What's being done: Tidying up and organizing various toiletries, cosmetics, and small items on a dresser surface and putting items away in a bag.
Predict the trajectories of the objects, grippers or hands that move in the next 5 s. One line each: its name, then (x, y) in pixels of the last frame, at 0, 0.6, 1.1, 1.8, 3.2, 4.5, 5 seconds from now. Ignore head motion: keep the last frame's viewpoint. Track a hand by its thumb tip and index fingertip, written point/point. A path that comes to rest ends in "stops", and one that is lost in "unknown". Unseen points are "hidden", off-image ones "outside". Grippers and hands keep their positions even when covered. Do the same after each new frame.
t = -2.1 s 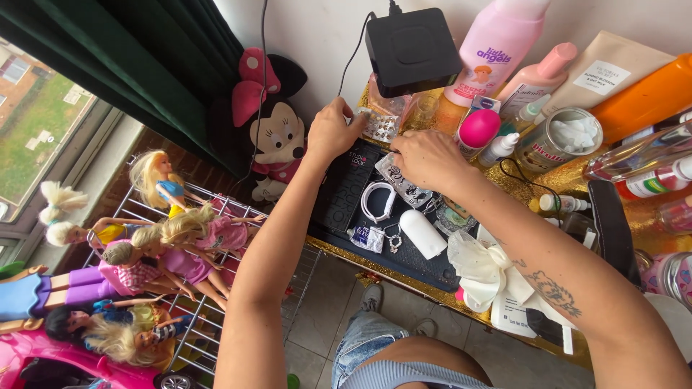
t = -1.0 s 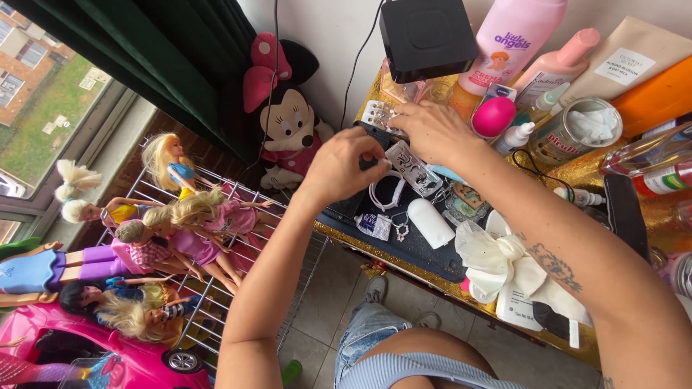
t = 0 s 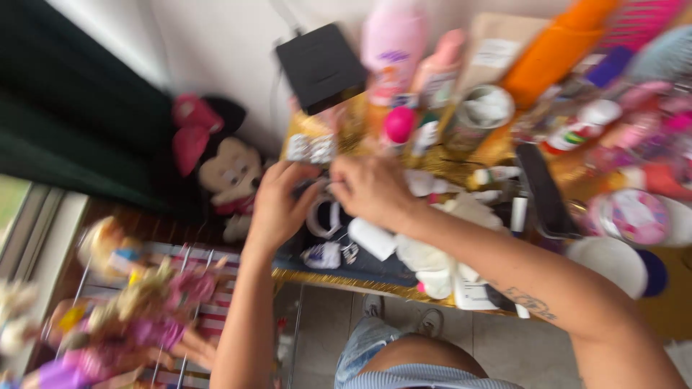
long silver blister pack: (469, 176) outside (680, 78) (632, 94) stops
black zip pouch: (544, 190) (544, 190) (544, 190) (544, 190) (684, 301) hidden hidden
cream hair bow: (449, 249) (449, 249) (449, 249) (449, 249) (449, 249) (449, 249) (526, 142)
left hand: (317, 188)/(311, 175) (581, 268)/(580, 224) (635, 334)/(632, 303) (582, 286)/(585, 258) outside (344, 254)/(340, 247) (399, 318)/(401, 312)
right hand: (336, 185)/(342, 180) outside outside (676, 63)/(668, 49) (637, 322)/(653, 269) (466, 284)/(468, 266) (560, 131)/(553, 139)

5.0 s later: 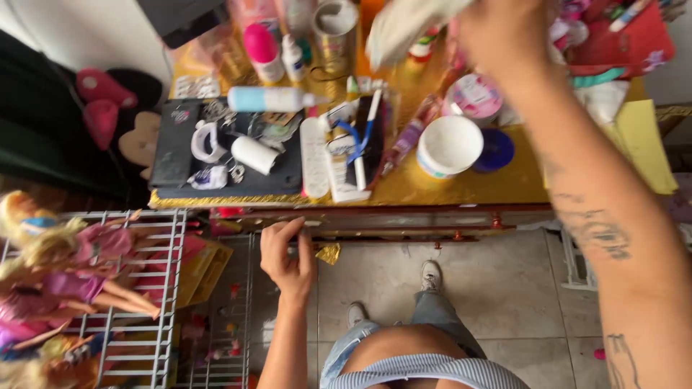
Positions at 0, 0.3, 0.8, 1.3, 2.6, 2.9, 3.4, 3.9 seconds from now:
cream hair bow: (411, 22) (463, 24) (533, 28) (624, 53) stops
bunch of red, blue and white headbands: (368, 140) (368, 140) (368, 140) (388, 151) (403, 133) (388, 143) (410, 152) (402, 162)
left hand: (302, 230)/(300, 222) (365, 201)/(367, 194) (448, 194)/(456, 182) (386, 173)/(361, 156) (367, 143)/(362, 129) (348, 148)/(349, 143) (375, 155)/(383, 155) (372, 160)/(379, 162)

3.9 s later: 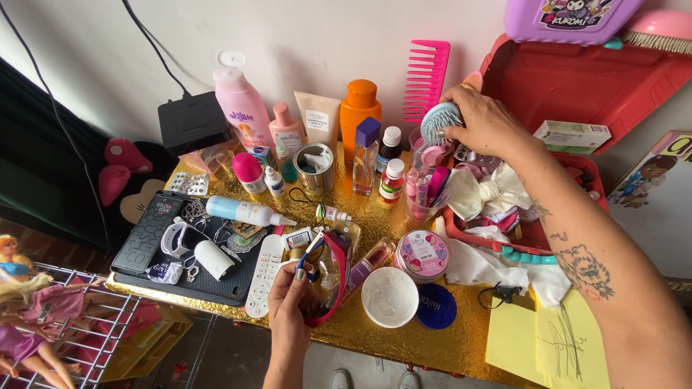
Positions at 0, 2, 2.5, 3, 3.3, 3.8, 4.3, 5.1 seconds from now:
bunch of red, blue and white headbands: (325, 272) hidden hidden outside (674, 375) (587, 345) (439, 281) hidden
light blue hairbrush: (441, 123) outside outside outside stops
right hand: (443, 133)/(446, 102) outside outside outside outside (615, 360)/(589, 339) (469, 319)/(469, 292) (444, 271)/(446, 259)

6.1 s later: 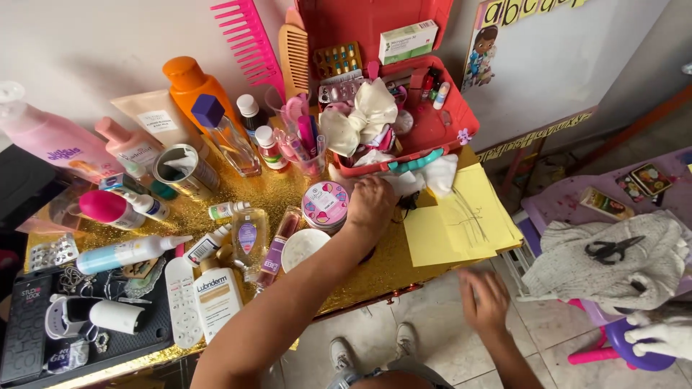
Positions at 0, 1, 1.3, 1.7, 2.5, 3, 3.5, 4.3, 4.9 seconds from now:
white wipes: (416, 179) (394, 154) (519, 337) (532, 319) (620, 289) (456, 266) hidden hidden hidden
white plastic bag: (479, 230) (479, 230) (479, 230) (479, 230) (479, 230) (456, 238) (452, 267) (444, 269) (442, 265)
left hand: (384, 197)/(379, 182) (396, 194)/(398, 174) (484, 323)/(495, 308) (524, 328)/(519, 312) (430, 267)/(416, 272) (440, 268)/(434, 269) (422, 254)/(416, 262) (403, 238)/(403, 236) (403, 240)/(403, 236)
right hand: (463, 281)/(461, 273) (420, 199)/(427, 183) (468, 326)/(486, 315) (520, 337)/(524, 309) (535, 281)/(536, 265) (457, 278)/(453, 262) (461, 305)/(456, 289) (469, 281)/(467, 267) (468, 282)/(467, 271)

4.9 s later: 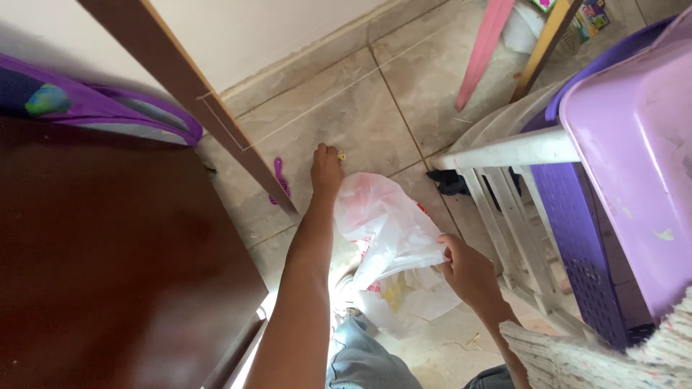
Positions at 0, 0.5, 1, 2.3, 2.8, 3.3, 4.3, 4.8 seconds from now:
white plastic bag: (393, 249) (393, 268) (402, 293) hidden hidden hidden hidden hidden
small purple brush: (279, 180) (279, 180) (279, 180) (333, 306) outside hidden hidden hidden
left hand: (338, 161)/(337, 153) (340, 155)/(335, 150) (391, 282)/(398, 272) (341, 314)/(331, 314) outside unknown
right hand: (441, 265)/(442, 242) (434, 266)/(438, 254) (466, 266)/(461, 245) (418, 334)/(418, 303) outside unknown

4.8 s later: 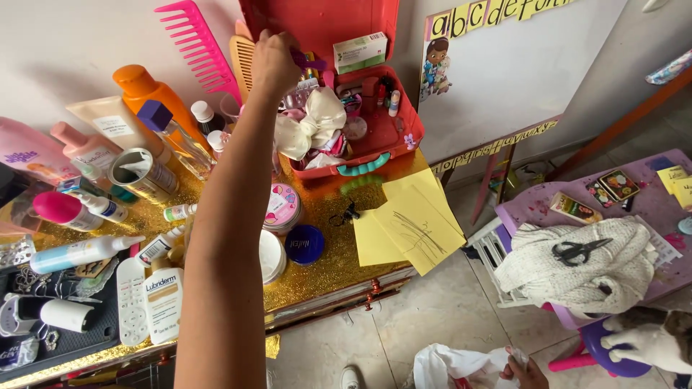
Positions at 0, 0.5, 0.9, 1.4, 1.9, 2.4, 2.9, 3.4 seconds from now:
white plastic bag: (463, 367) (461, 335) (448, 330) (451, 354) (453, 354) (452, 337) (538, 370) (677, 319)
small purple brush: (309, 62) (288, 81) (271, 97) (271, 89) hidden hidden hidden hidden
right hand: (510, 357)/(508, 347) (496, 350)/(492, 340) (492, 353)/(489, 342) (494, 340)/(491, 332) (497, 348)/(492, 341) outside/(491, 373) outside/(612, 385) outside

